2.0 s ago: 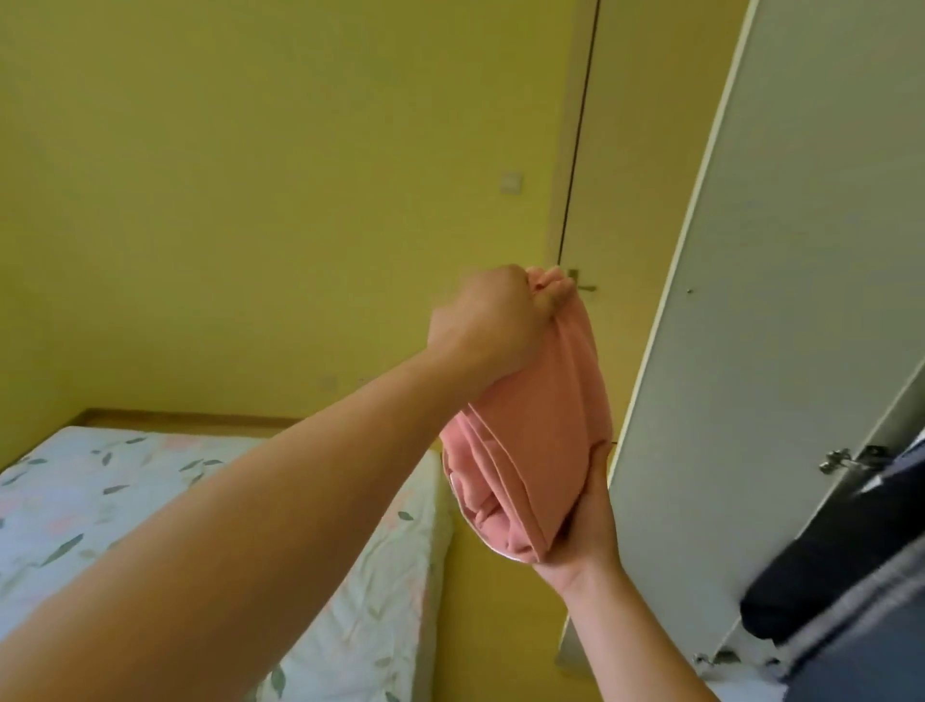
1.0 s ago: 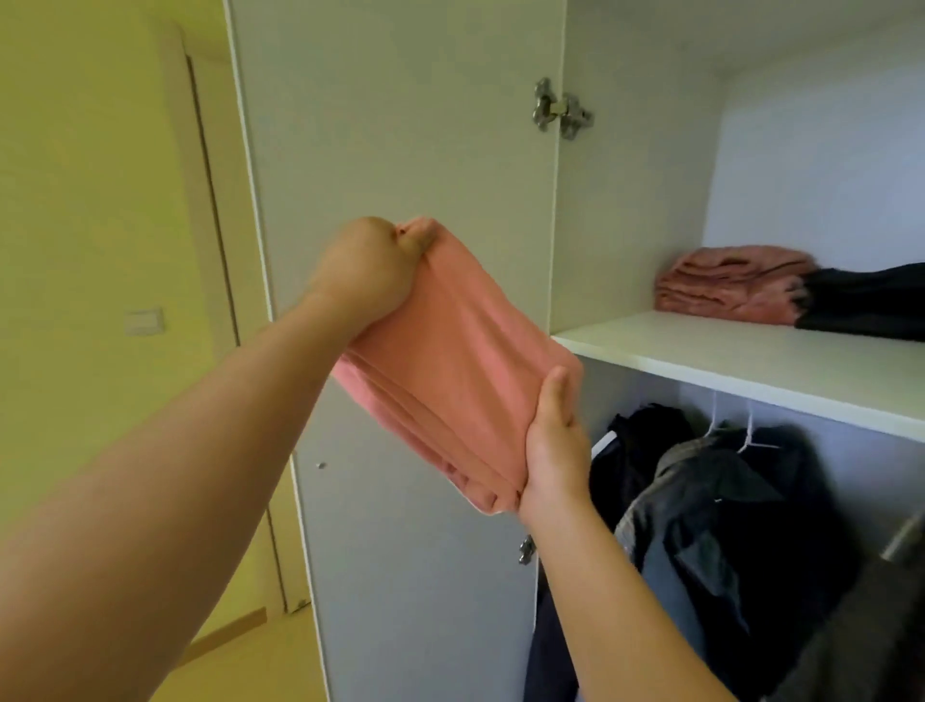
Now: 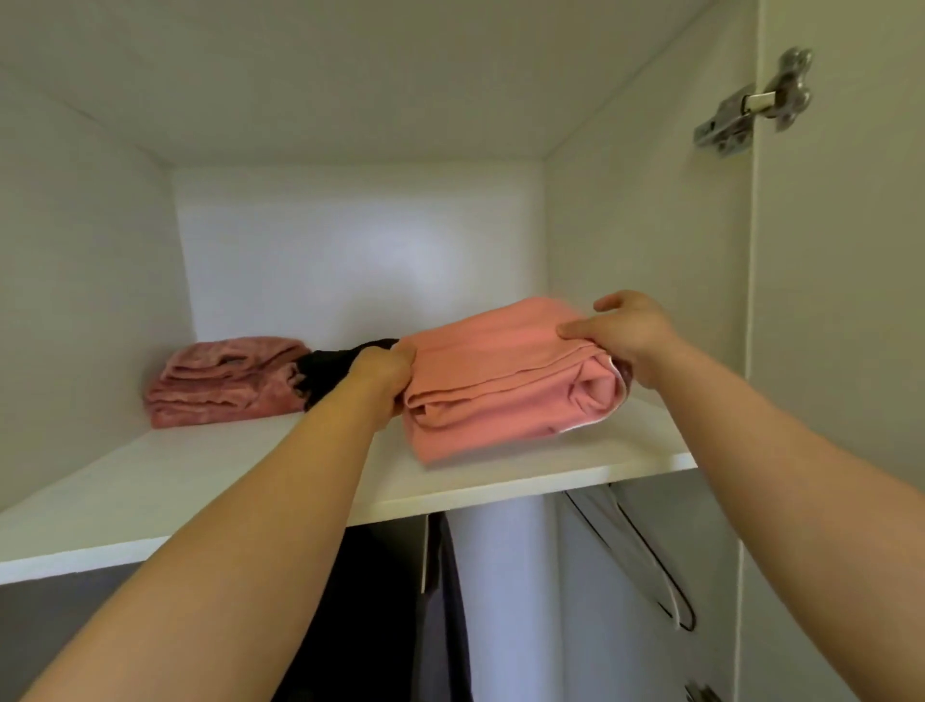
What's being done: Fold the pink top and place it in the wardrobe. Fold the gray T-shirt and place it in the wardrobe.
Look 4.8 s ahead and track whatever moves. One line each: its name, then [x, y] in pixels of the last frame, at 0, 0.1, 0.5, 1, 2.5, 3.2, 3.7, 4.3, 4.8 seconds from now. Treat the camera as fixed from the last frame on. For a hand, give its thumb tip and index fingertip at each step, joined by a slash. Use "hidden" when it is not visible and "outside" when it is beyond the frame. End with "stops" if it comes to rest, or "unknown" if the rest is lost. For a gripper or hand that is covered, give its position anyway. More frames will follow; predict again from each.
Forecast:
folded pink top: [506, 376] [520, 401] [500, 416] [533, 393] [582, 363] hidden hidden hidden hidden
left hand: [414, 347]/[411, 361] [429, 392]/[395, 367] [479, 413]/[478, 417] [545, 415]/[516, 413] [451, 368]/[447, 403] unknown
right hand: [558, 330]/[593, 306] [564, 361]/[571, 338] [518, 391]/[528, 405] [568, 413]/[564, 419] [490, 355]/[500, 391] unknown

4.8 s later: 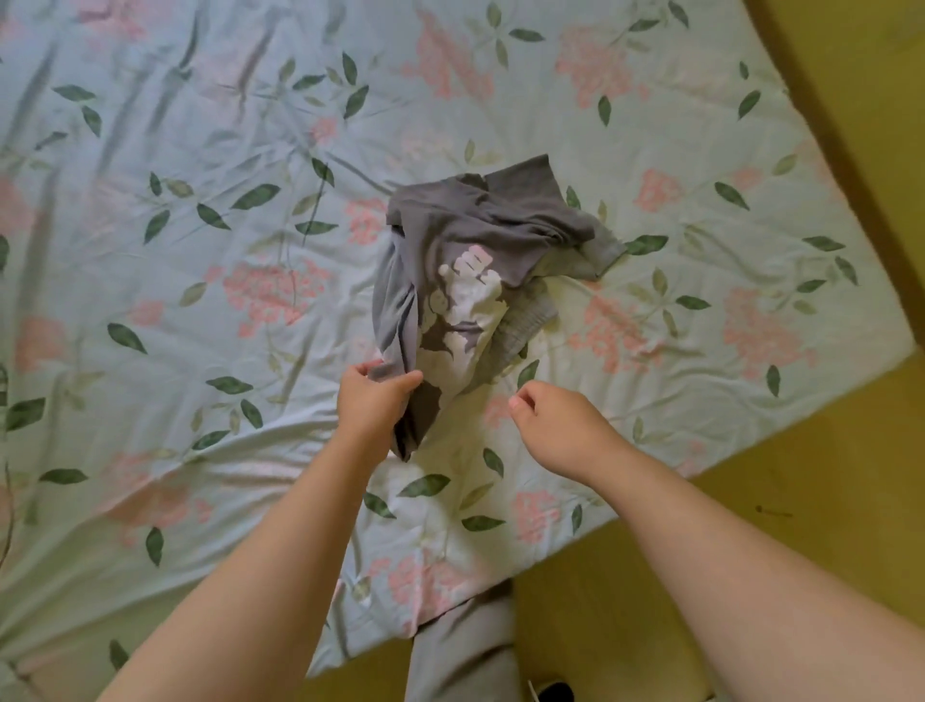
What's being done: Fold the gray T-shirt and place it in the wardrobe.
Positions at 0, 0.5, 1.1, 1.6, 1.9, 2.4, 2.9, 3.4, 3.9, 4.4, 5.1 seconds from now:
gray printed T-shirt: [462, 290] [540, 375] outside outside hidden outside outside outside outside outside outside
left hand: [423, 375]/[391, 371] [596, 410]/[615, 398] unknown
right hand: [515, 392]/[520, 417] [551, 475]/[564, 411] unknown

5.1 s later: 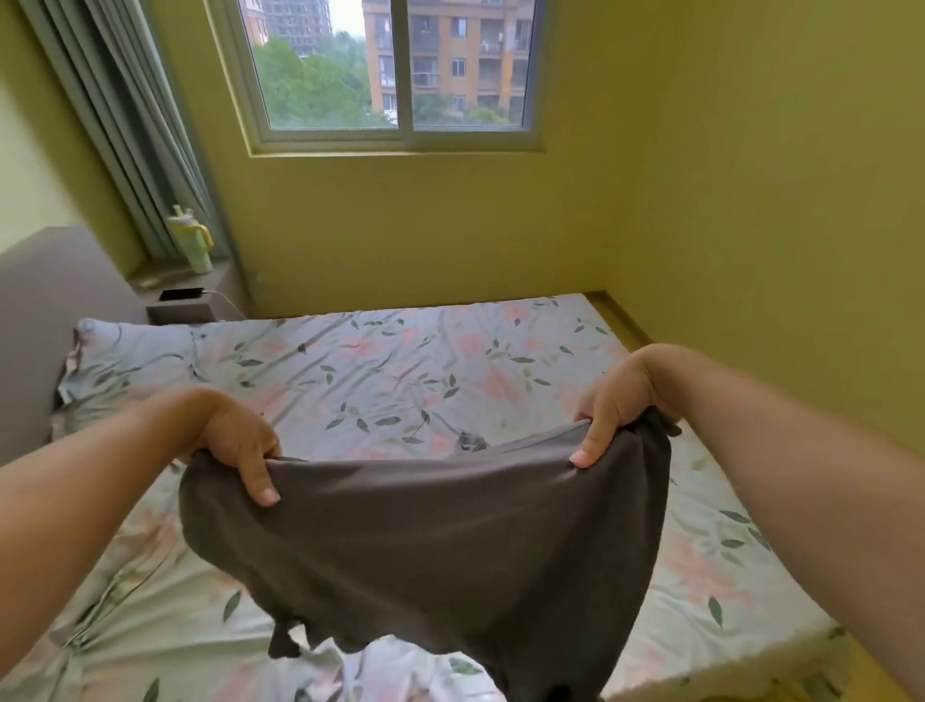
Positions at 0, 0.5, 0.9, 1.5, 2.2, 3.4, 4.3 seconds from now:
gray printed T-shirt: [441, 550] [298, 464] [258, 319] [301, 472] [311, 498] [320, 582] [327, 585]
left hand: [253, 524]/[265, 517] [186, 361]/[200, 358] [114, 304]/[125, 299] [191, 578]/[205, 573] [208, 626]/[211, 631] outside [221, 518]/[207, 537]
right hand: [581, 477]/[589, 476] [423, 335]/[419, 340] [398, 274]/[386, 275] [390, 525]/[389, 528] [400, 576]/[401, 579] outside [257, 549]/[261, 521]

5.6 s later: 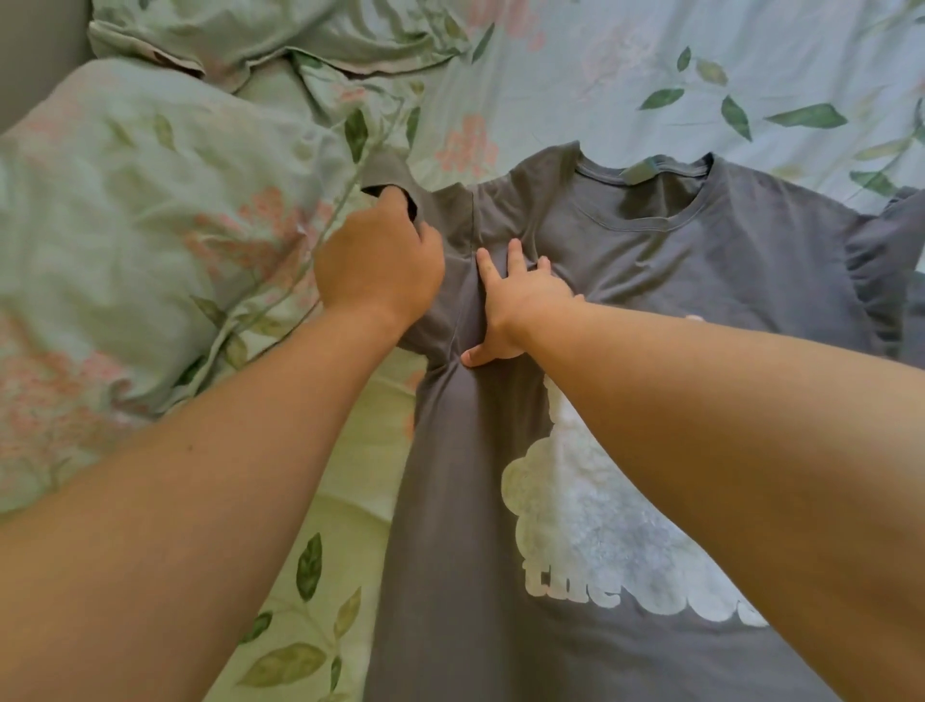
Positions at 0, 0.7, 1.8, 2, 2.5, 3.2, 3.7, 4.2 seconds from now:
gray printed T-shirt: [636, 463] [657, 461] [622, 446] [676, 446] [782, 450] [842, 469] [719, 460] [726, 466]
left hand: [419, 210]/[396, 216] [596, 324]/[581, 315] [541, 175]/[519, 138] [785, 169]/[790, 151] outside outside [730, 269]/[694, 256] [855, 192]/[816, 206]
right hand: [462, 362]/[482, 248] [585, 251]/[588, 236] [765, 254]/[753, 275] outside outside outside [825, 395]/[821, 394] [870, 364]/[874, 373]

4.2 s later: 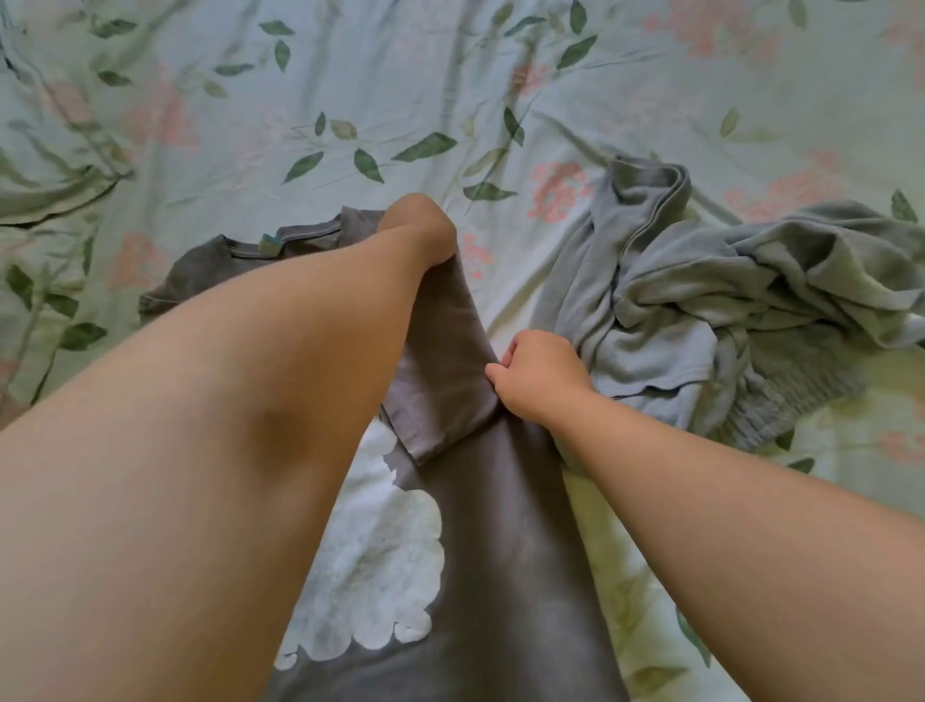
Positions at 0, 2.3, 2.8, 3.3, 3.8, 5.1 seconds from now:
gray printed T-shirt: [390, 492] [300, 498] outside [322, 682] [329, 682] [339, 681]
left hand: [435, 214]/[426, 230] [32, 290]/[63, 293] [18, 657]/outside outside outside [125, 567]/[140, 529]
right hand: [486, 362]/[508, 363] [407, 199]/[406, 198] [446, 503]/[440, 586] outside outside [497, 472]/[499, 467]

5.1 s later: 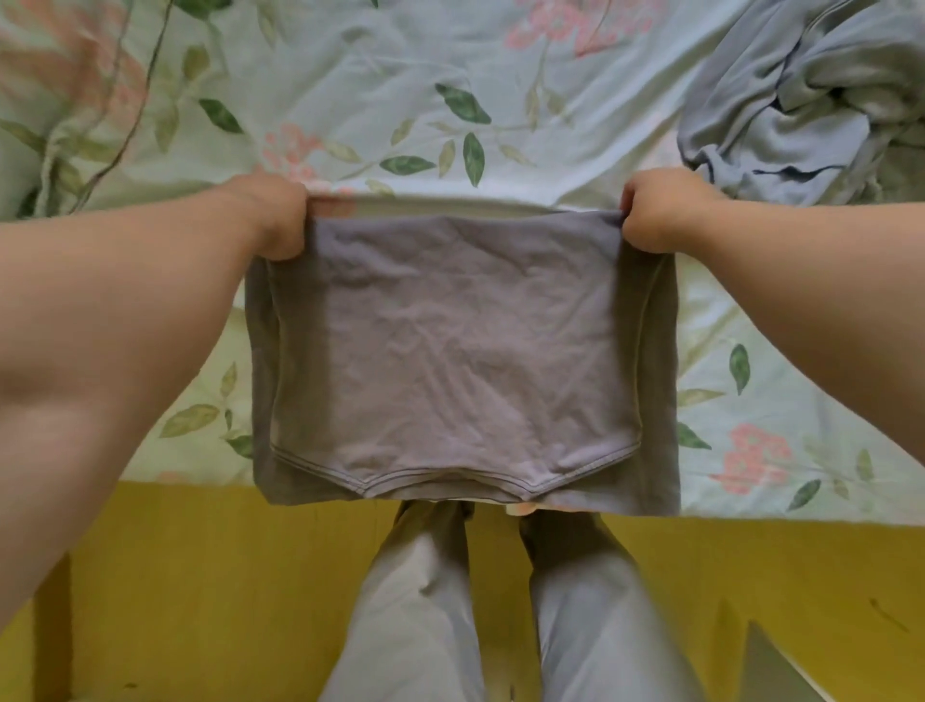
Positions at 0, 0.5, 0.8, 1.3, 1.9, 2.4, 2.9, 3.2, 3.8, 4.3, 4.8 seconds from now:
gray printed T-shirt: [462, 359] [458, 338] [460, 343] [458, 338] [466, 331] [465, 331] [474, 339] [541, 358] [612, 363] [755, 371] [546, 351]
left hand: [288, 237]/[288, 215] [244, 214]/[249, 188] [349, 208]/[334, 164] [408, 254]/[381, 203] [429, 320]/[394, 271] [380, 401]/[344, 357] [546, 302]/[529, 270] [694, 197]/[673, 174] [755, 158]/[737, 161] outside [476, 220]/[473, 198]
right hand: [633, 220]/[626, 222] [665, 189]/[667, 194] [572, 198]/[583, 155] [498, 248]/[511, 194] [529, 304]/[560, 248] [581, 389]/[604, 341] [635, 367]/[666, 380] [624, 407]/[631, 411] [701, 414]/[708, 431] [891, 446]/[910, 461] [485, 452]/[483, 420]

